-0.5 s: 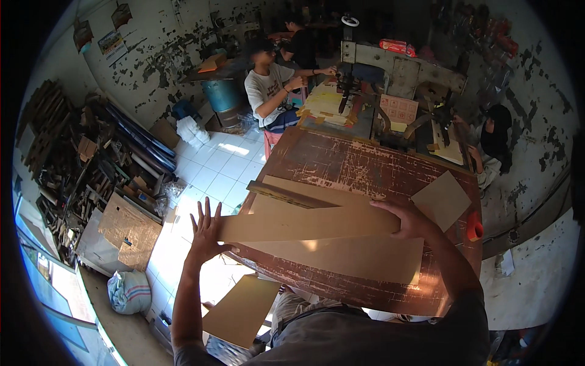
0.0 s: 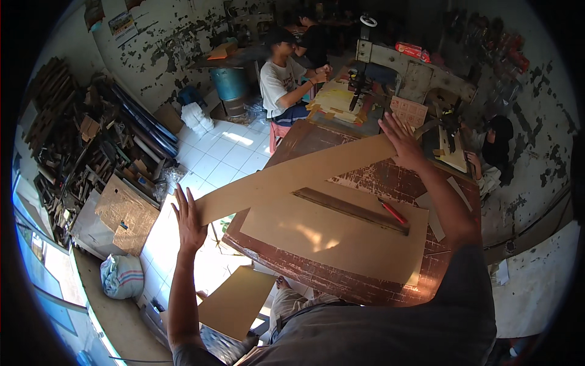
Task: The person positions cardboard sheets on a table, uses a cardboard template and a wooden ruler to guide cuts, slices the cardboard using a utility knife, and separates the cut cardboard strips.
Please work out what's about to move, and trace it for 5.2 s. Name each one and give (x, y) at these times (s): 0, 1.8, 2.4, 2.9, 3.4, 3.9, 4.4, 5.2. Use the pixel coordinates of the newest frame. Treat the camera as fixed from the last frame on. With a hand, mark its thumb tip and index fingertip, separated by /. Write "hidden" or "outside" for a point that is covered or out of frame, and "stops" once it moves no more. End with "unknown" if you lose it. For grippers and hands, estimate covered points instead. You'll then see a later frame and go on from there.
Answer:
long cardboard strip: (292, 175) (359, 180) (396, 199) (428, 168) (405, 164) (371, 174) (358, 192) (362, 191)
left hand: (206, 215)/(190, 188) (238, 129)/(218, 113) (291, 100)/(286, 81) (316, 101)/(327, 79) (287, 135)/(315, 105) (262, 189)/(281, 172) (268, 251)/(265, 248) (278, 276)/(267, 276)
right hand: (388, 155)/(378, 124) (457, 234)/(462, 218) (478, 302)/(475, 305) (513, 246)/(514, 241) (493, 199)/(502, 183) (458, 166)/(467, 145) (422, 128)/(428, 112) (307, 148)/(302, 146)

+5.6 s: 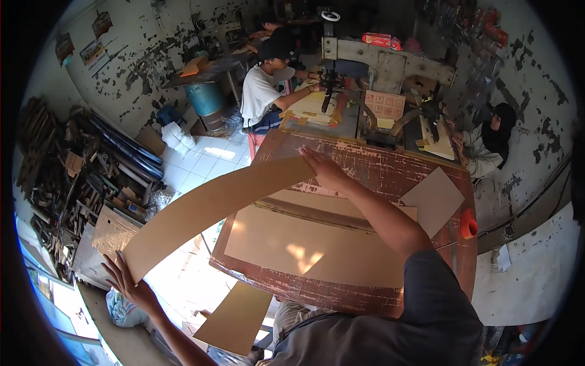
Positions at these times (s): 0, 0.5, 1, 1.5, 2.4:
long cardboard strip: (206, 203) (262, 190) (294, 205) (323, 195) (256, 197)
left hand: (132, 268)/(115, 255) (161, 211)/(150, 197) (191, 175)/(179, 159) (219, 146)/(215, 128) (229, 191)/(226, 190)
right hand: (311, 167)/(298, 150) (368, 176)/(345, 160) (416, 240)/(409, 235) (436, 261)/(435, 254) (347, 239)/(347, 231)

